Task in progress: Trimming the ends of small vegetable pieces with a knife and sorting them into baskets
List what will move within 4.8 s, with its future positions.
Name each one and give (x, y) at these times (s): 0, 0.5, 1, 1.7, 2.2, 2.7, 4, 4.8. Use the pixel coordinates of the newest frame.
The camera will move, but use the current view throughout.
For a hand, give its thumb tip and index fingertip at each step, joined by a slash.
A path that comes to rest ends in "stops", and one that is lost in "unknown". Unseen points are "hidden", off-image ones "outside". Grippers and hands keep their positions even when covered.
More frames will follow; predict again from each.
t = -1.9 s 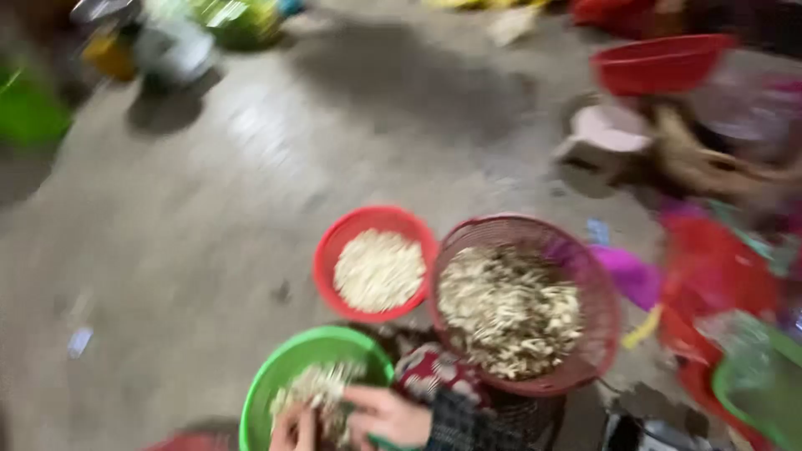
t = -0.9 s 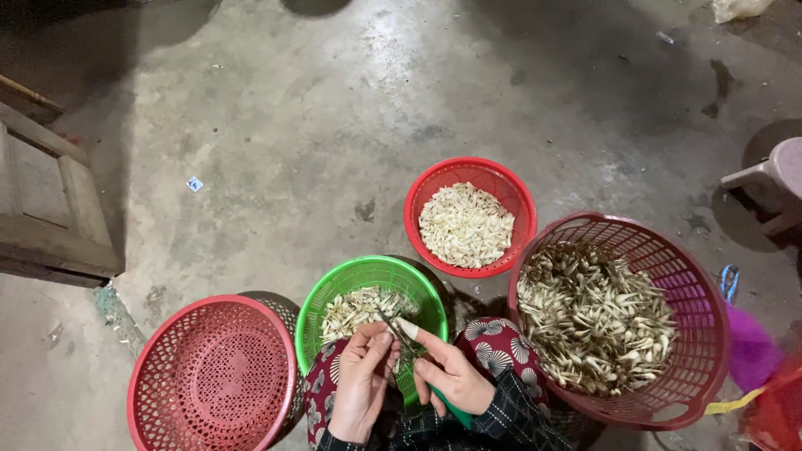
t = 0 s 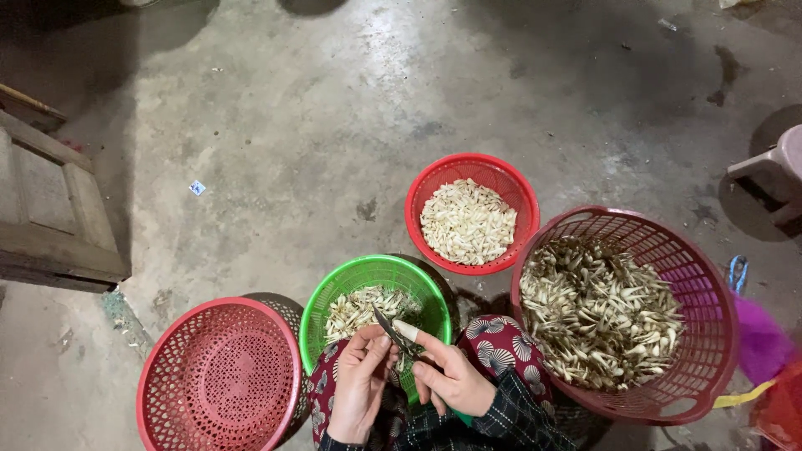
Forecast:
small white shallot bulb: (392, 340) (394, 339) (396, 330) (405, 330) (405, 330) (405, 329) (396, 330) (395, 329)
right hand: (418, 368)/(401, 327) (420, 368)/(402, 329) (415, 361)/(409, 311) (409, 366)/(415, 303) (419, 358)/(416, 304) (423, 357)/(412, 317) stops

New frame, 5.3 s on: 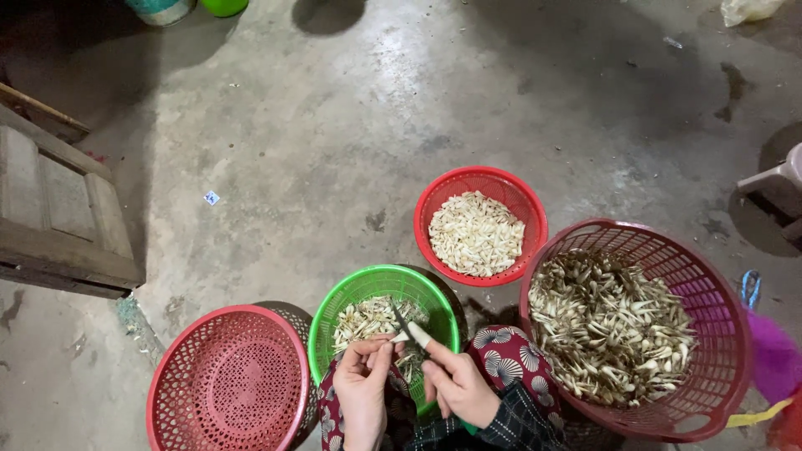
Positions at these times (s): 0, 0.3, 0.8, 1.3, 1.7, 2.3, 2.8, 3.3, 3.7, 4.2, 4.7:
right hand: (428, 370)/(413, 327) (428, 373)/(421, 317) (436, 360)/(419, 328) (435, 359)/(420, 333) (430, 362)/(420, 320) (429, 366)/(414, 331) (432, 364)/(425, 317) (429, 367)/(418, 326) (433, 359)/(422, 326) (428, 366)/(414, 327) (434, 356)/(427, 311)

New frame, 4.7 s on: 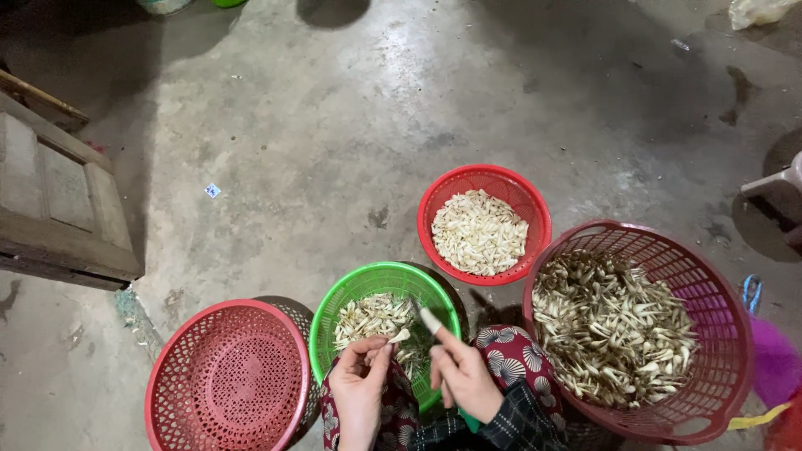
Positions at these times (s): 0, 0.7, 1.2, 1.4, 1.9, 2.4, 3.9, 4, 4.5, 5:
green-handled knife: (441, 362) (431, 372) (436, 373) (425, 371) (429, 375) (438, 373) (433, 376) stops
right hand: (434, 356)/(427, 310) (428, 368)/(413, 328) (432, 360)/(417, 329) (423, 377)/(412, 328) (426, 376)/(412, 329) (433, 358)/(419, 326) (426, 367)/(412, 333) (430, 359)/(419, 327) (430, 364)/(410, 339) (429, 371)/(409, 338)

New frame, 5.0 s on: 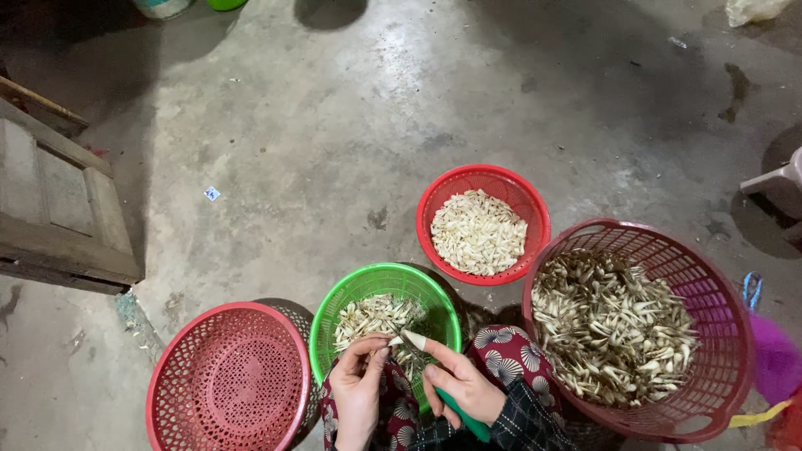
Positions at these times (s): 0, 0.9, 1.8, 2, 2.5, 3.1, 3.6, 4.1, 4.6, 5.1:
green-handled knife: (435, 380) (434, 377) (437, 367) (440, 365) (506, 366) (555, 387) (408, 357) (436, 353) (431, 392) (427, 404)
left hand: (385, 354)/(385, 347) (386, 343)/(388, 337) (402, 336)/(407, 325) (406, 349)/(412, 340) (450, 311)/(445, 276) outside (404, 340)/(405, 341) (387, 339)/(387, 338) (379, 363)/(382, 359) (382, 361)/(391, 354)
right hand: (429, 371)/(410, 339) (429, 363)/(411, 337) (432, 366)/(421, 324) (435, 373)/(421, 328) (510, 354)/(497, 315) (550, 386)/(551, 327) (400, 371)/(378, 319) (429, 349)/(425, 318) (420, 380)/(406, 352) (414, 400)/(405, 347)

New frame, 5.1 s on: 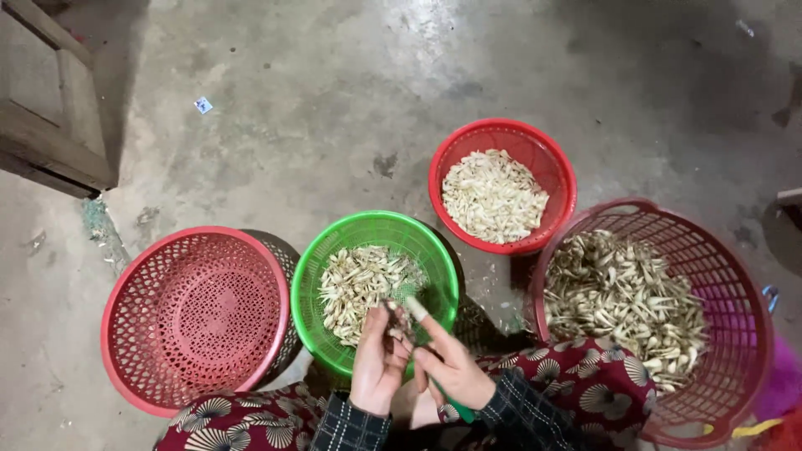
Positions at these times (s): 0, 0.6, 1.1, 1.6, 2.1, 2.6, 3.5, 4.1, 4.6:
green-handled knife: (429, 361) (440, 358) (439, 355) (445, 356) (443, 356) (440, 350) (446, 354) (434, 348) (450, 336)
small white shallot bulb: (391, 307) (390, 314) (391, 314) (405, 316) (403, 313) (403, 315) (409, 309) (414, 311) (409, 308)
left hand: (384, 312)/(394, 307) (397, 318)/(403, 309) (396, 317)/(403, 312) (402, 323)/(406, 313) (391, 319)/(399, 313) (392, 319)/(399, 314) (394, 319)/(407, 308) (400, 321)/(401, 305) (394, 316)/(398, 299)
right hand: (416, 355)/(412, 301) (431, 348)/(416, 304) (434, 347)/(417, 309) (436, 341)/(420, 300) (441, 345)/(424, 312) (438, 345)/(419, 310) (438, 342)/(431, 291) (433, 346)/(425, 293) (443, 330)/(433, 292)

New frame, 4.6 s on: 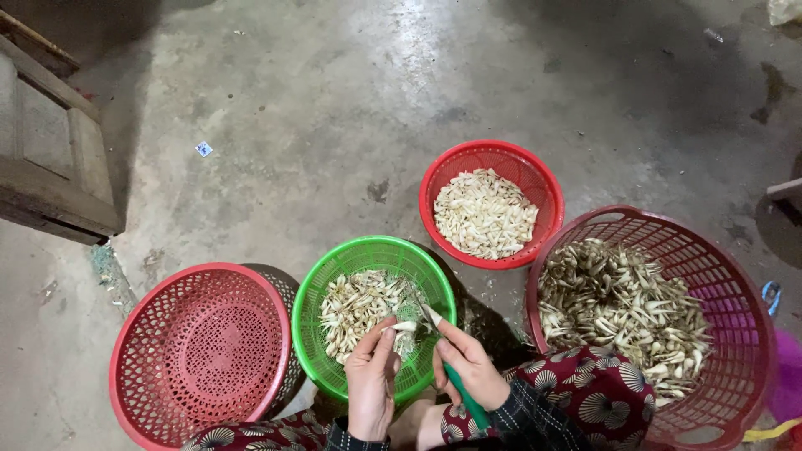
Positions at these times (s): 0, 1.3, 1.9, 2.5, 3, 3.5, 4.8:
green-handled knife: (446, 353) (436, 357) (427, 365) (429, 364) (435, 371) (439, 364) (449, 370)
left hand: (391, 336)/(394, 319) (397, 339)/(396, 322) (391, 332)/(394, 316) (394, 334)/(396, 319) (399, 331)/(411, 330) (407, 343)/(407, 341) (423, 346)/(432, 330)
right hand: (439, 348)/(428, 311) (431, 354)/(422, 315) (420, 363)/(418, 310) (425, 357)/(423, 306) (424, 358)/(415, 316) (433, 361)/(424, 321) (441, 363)/(433, 318)

